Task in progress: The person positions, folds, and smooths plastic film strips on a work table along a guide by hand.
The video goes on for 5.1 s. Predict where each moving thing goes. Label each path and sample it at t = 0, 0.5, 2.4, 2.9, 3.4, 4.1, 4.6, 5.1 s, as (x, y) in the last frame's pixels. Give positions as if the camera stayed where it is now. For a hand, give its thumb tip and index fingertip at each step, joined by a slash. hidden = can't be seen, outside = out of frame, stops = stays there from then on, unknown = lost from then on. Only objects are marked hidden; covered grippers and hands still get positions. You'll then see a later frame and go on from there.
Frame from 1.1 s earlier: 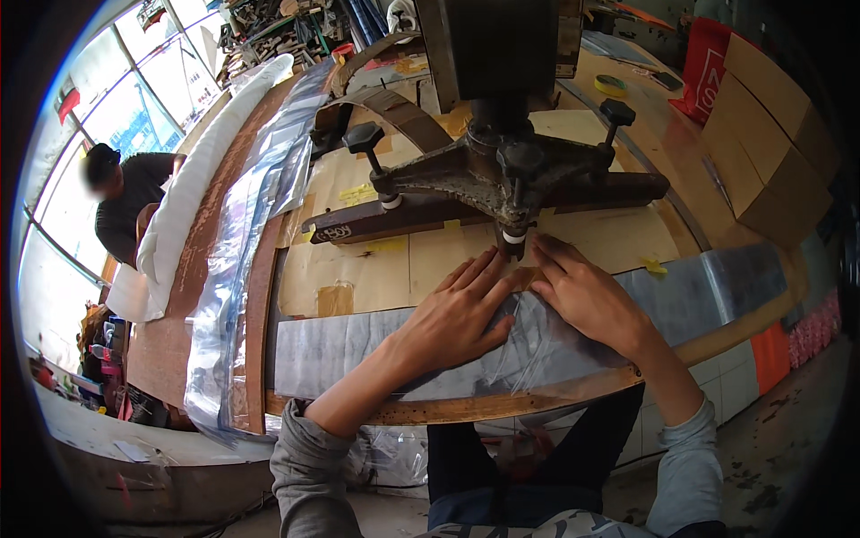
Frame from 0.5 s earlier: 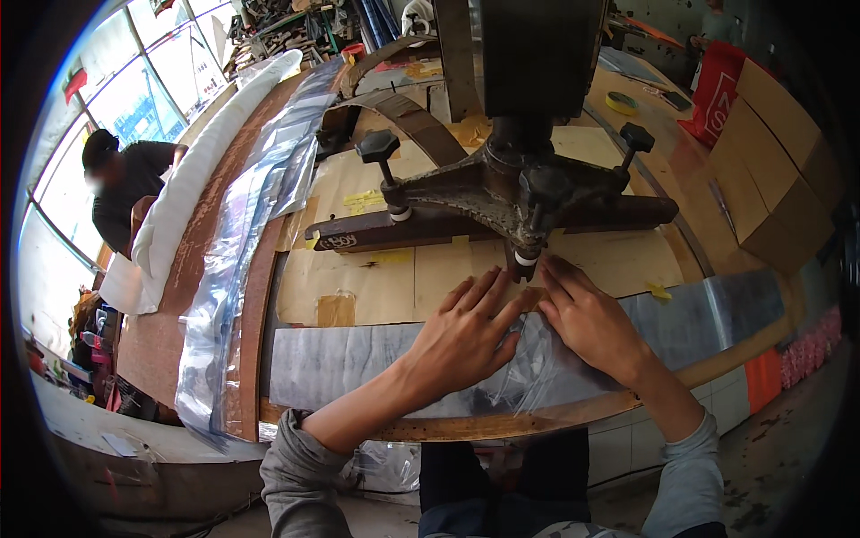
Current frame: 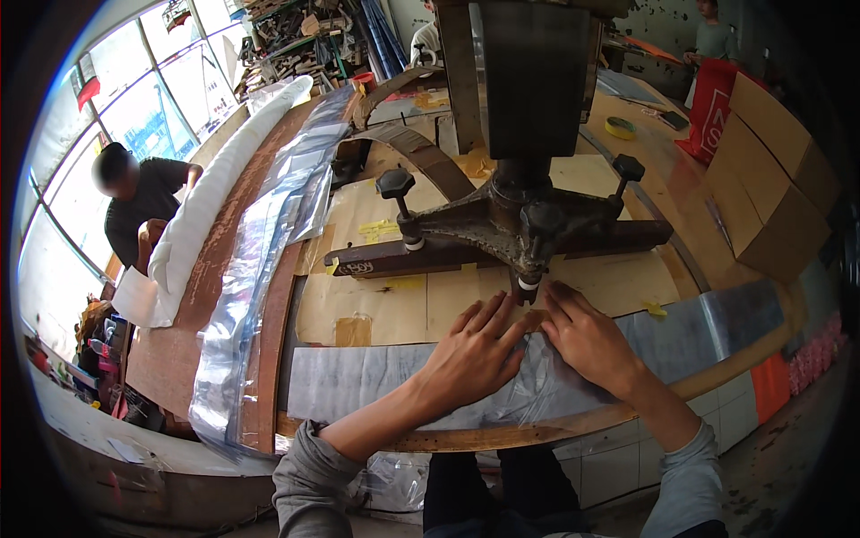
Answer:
left hand: (518, 349)/(534, 308) (516, 351)/(527, 326) (511, 359)/(521, 349) (509, 360)/(522, 349) (512, 361)/(523, 347) (508, 366)/(519, 355) (506, 366)/(515, 358) (501, 371)/(523, 351)
right hand: (544, 326)/(552, 293) (547, 324)/(555, 303) (552, 327)/(559, 310) (552, 328)/(558, 310) (552, 327)/(557, 310) (552, 327)/(559, 313) (553, 315)/(568, 292) (553, 319)/(563, 296)

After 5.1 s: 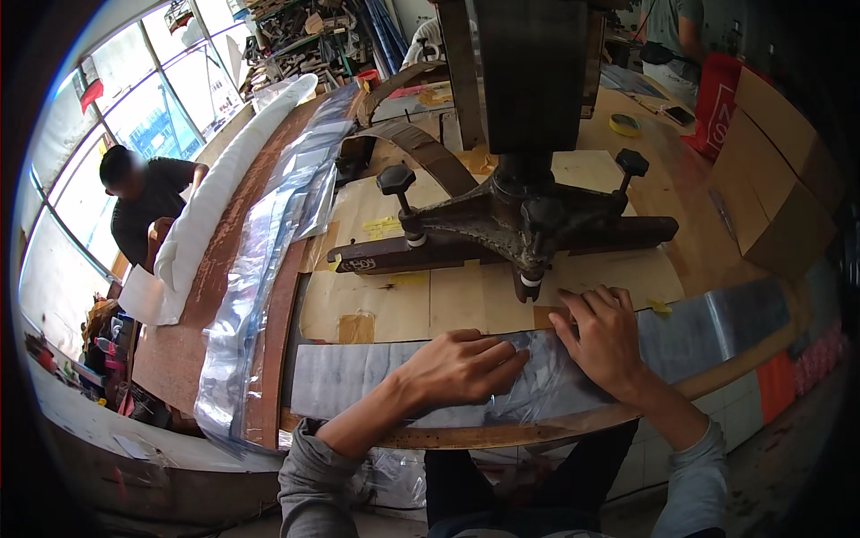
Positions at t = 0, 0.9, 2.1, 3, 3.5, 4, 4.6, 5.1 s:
clear plastic film strip: (542, 374) (541, 376) (536, 375) (545, 430) (576, 467) (537, 388) stops
left hand: (503, 372)/(525, 353) (501, 371)/(518, 353) (477, 299)/(451, 316) (499, 407)/(501, 355) outside (516, 351)/(517, 329) (522, 359)/(522, 334) (518, 360)/(516, 332)
right hand: (555, 320)/(565, 297) (556, 321)/(561, 298) (555, 346)/(551, 347) (597, 460)/(590, 455) (684, 438)/(664, 432) (539, 348)/(543, 321) (551, 362)/(551, 329) (548, 363)/(546, 329)

